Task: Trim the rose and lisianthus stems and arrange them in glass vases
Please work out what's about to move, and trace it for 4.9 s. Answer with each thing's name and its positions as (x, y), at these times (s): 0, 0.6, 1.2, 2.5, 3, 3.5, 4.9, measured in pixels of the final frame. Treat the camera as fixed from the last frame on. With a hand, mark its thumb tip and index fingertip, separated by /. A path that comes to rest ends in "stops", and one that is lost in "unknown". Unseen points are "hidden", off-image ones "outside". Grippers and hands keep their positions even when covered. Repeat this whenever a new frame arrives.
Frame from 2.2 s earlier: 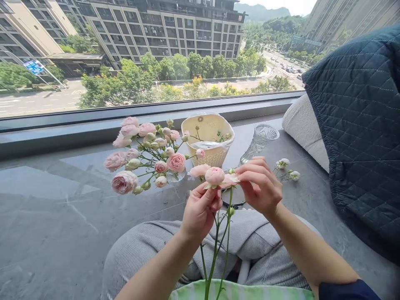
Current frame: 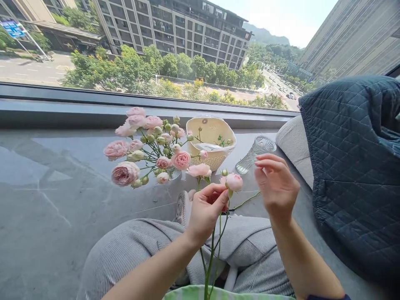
pink spray rose stem: (216, 213) (220, 217) (221, 215) (255, 236) (255, 190) (238, 183) (248, 197)
left hand: (230, 192)/(231, 193) (233, 195)/(233, 196) (230, 192)/(229, 195) (287, 220)/(272, 211) (224, 236)/(219, 212) (219, 212)/(220, 204) (226, 226)/(226, 205)
right hand: (257, 172)/(256, 165) (235, 201)/(234, 198) (247, 206)/(239, 210) outside/(220, 273) (237, 251)/(234, 239) (219, 216)/(219, 211) (227, 224)/(224, 216)

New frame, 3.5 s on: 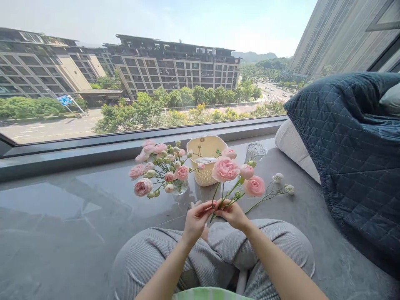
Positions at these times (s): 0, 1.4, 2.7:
pink spray rose stem: (229, 185) (239, 196) (237, 177)
left hand: (215, 210)/(216, 205) (224, 224)/(223, 207) (206, 205)/(207, 194)
right hand: (214, 214)/(216, 211) (221, 219)/(219, 214) unknown

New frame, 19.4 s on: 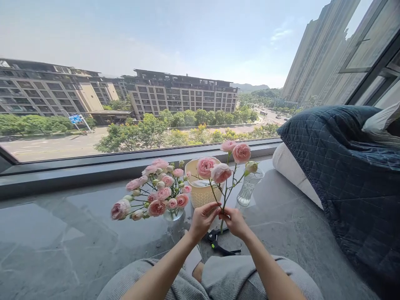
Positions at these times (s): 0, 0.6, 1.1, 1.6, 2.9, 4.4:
pale lisianthus stem: (225, 185) (214, 184) (212, 181) (218, 176) (201, 164) (204, 171)
black and green pruning shears: (219, 242) (219, 242) (219, 242) (219, 242) (237, 198) (220, 193)
left hand: (219, 210)/(221, 205) (217, 210)/(219, 207) (219, 209)/(220, 201) (222, 204)/(222, 199) (209, 187)/(207, 184) (211, 191)/(208, 186)
right hand: (220, 214)/(217, 217) (220, 221)/(217, 223) (220, 222)/(218, 225) (220, 216)/(216, 214) (235, 201)/(232, 190) (218, 200)/(220, 200)

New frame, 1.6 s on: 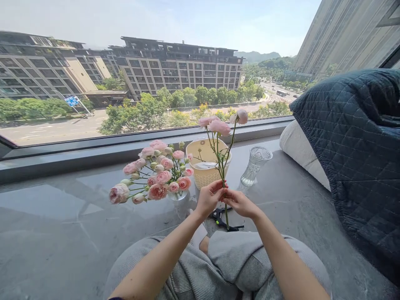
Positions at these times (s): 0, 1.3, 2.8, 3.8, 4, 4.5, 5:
pale lisianthus stem: (222, 158) (202, 146) (202, 155) (207, 160) (211, 165) (204, 150) (187, 101)
black and green pruning shears: (221, 219) (243, 181) (224, 175) (242, 171) (244, 173) (245, 170) (242, 167)
left hand: (226, 188)/(226, 181) (212, 170)/(210, 166) (214, 174)/(211, 169) (217, 182)/(215, 180) (217, 185)/(216, 182) (217, 177)/(215, 172) (215, 126)/(208, 125)
right hand: (225, 198)/(220, 197) (240, 184)/(237, 172) (222, 183)/(224, 182) (238, 174)/(240, 166) (239, 174)/(242, 165) (240, 173)/(242, 164) (239, 176)/(240, 159)

